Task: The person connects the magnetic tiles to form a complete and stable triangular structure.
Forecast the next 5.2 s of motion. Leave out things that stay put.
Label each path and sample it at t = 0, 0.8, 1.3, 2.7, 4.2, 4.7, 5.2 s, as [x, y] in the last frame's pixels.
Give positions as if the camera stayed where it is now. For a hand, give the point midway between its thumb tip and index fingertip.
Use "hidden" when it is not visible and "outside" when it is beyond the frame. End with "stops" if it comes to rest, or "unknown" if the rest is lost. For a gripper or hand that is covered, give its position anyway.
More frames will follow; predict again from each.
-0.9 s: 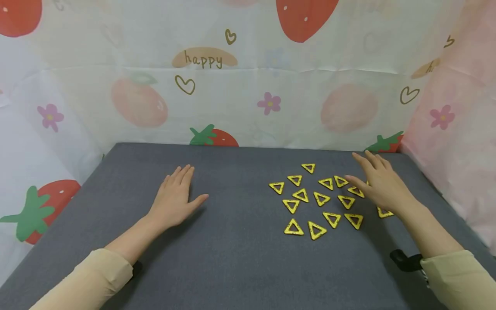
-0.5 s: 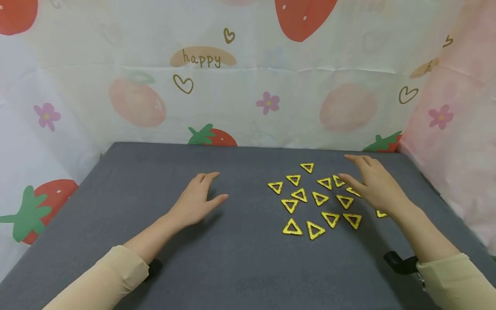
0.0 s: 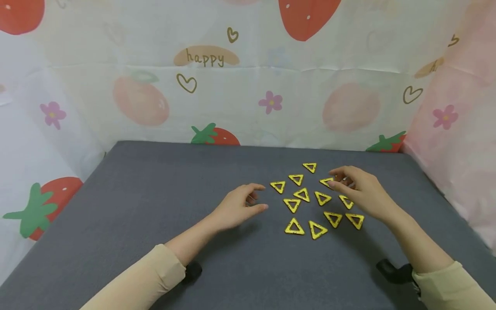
left hand: [262, 194] [289, 212] [290, 218] [288, 221] [284, 219] stops
right hand: [319, 179] [309, 208] [306, 218] [305, 225] [307, 227] [305, 222] [303, 224]

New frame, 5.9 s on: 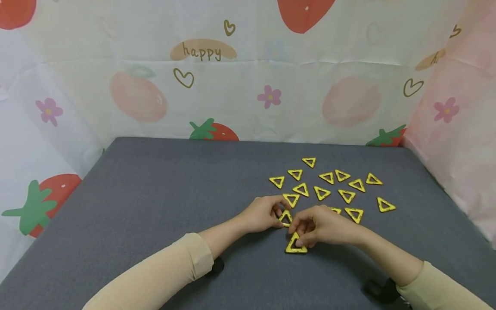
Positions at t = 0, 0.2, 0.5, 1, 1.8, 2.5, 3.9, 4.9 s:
yellow and red triangular magnetic tile: [285, 220] [285, 219] [284, 218] [282, 219] [277, 230] [277, 235] [283, 243] [287, 242]
left hand: [282, 213] [282, 212] [281, 210] [279, 208] [272, 217] [273, 223] [281, 230] [283, 234]

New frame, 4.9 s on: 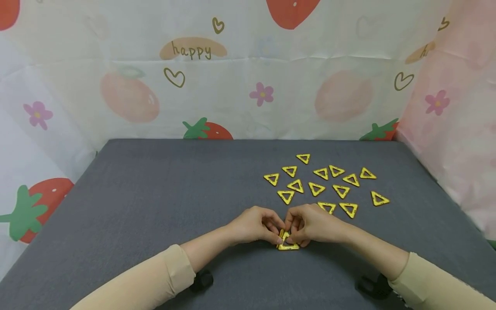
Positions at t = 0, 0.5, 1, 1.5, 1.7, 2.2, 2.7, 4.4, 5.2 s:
yellow and red triangular magnetic tile: [286, 196] [286, 196] [286, 196] [286, 196] [286, 196] [286, 196] [286, 196] [288, 197] [296, 212]
right hand: [281, 232] [281, 231] [281, 230] [285, 217] [287, 207] [283, 193] [280, 194] [282, 193] [292, 205]

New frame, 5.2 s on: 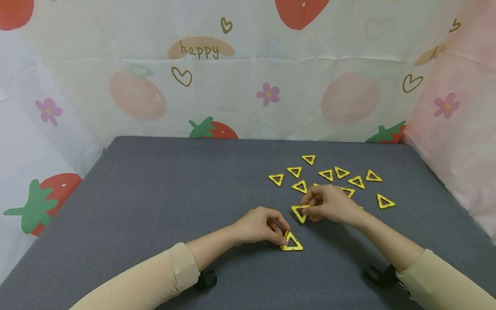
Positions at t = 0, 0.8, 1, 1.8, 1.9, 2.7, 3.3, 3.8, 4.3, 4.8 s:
yellow and red triangular magnetic tile: [301, 213] [301, 231] [301, 233] [299, 234] [298, 234] [296, 236] stops
right hand: [296, 206] [294, 223] [294, 225] [290, 230] [290, 230] [286, 232] [286, 233] [286, 233] [289, 225] [307, 204]

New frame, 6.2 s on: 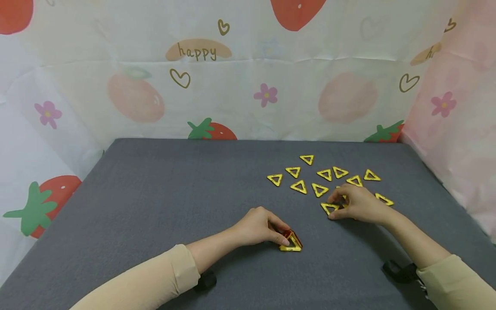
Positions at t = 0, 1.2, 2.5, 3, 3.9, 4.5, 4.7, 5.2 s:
yellow and red triangular magnetic tile: [329, 209] [329, 213] [306, 217] [302, 229] [299, 239] [298, 243] [295, 248] [291, 246]
right hand: [319, 207] [318, 205] [301, 212] [298, 222] [294, 231] [293, 234] [290, 238] [286, 240]

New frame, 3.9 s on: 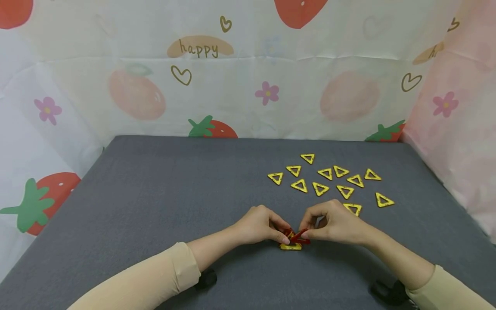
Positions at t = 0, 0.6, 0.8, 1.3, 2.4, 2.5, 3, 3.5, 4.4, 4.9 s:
yellow and red triangular magnetic tile: [287, 236] [286, 236] [287, 236] [286, 236] [289, 238] [289, 238] [289, 239] [289, 239] [287, 238] [271, 227]
yellow and red triangular magnetic tile: [291, 245] [291, 245] [291, 245] [291, 245] hidden hidden hidden hidden [291, 245] [276, 233]
yellow and red triangular magnetic tile: [295, 237] [295, 237] [295, 237] [295, 237] [295, 237] [295, 237] [295, 237] [295, 237] [295, 237] [280, 227]
yellow and red triangular magnetic tile: [301, 238] [300, 241] [296, 246] [292, 245] [294, 244] [294, 244] [294, 244] [294, 244] [292, 242] [277, 231]
left hand: [285, 230] [284, 230] [285, 230] [284, 230] [284, 241] [283, 241] [283, 238] [284, 236] [281, 235] [266, 224]
right hand: [294, 230] [293, 233] [290, 237] [287, 238] [289, 234] [289, 234] stops

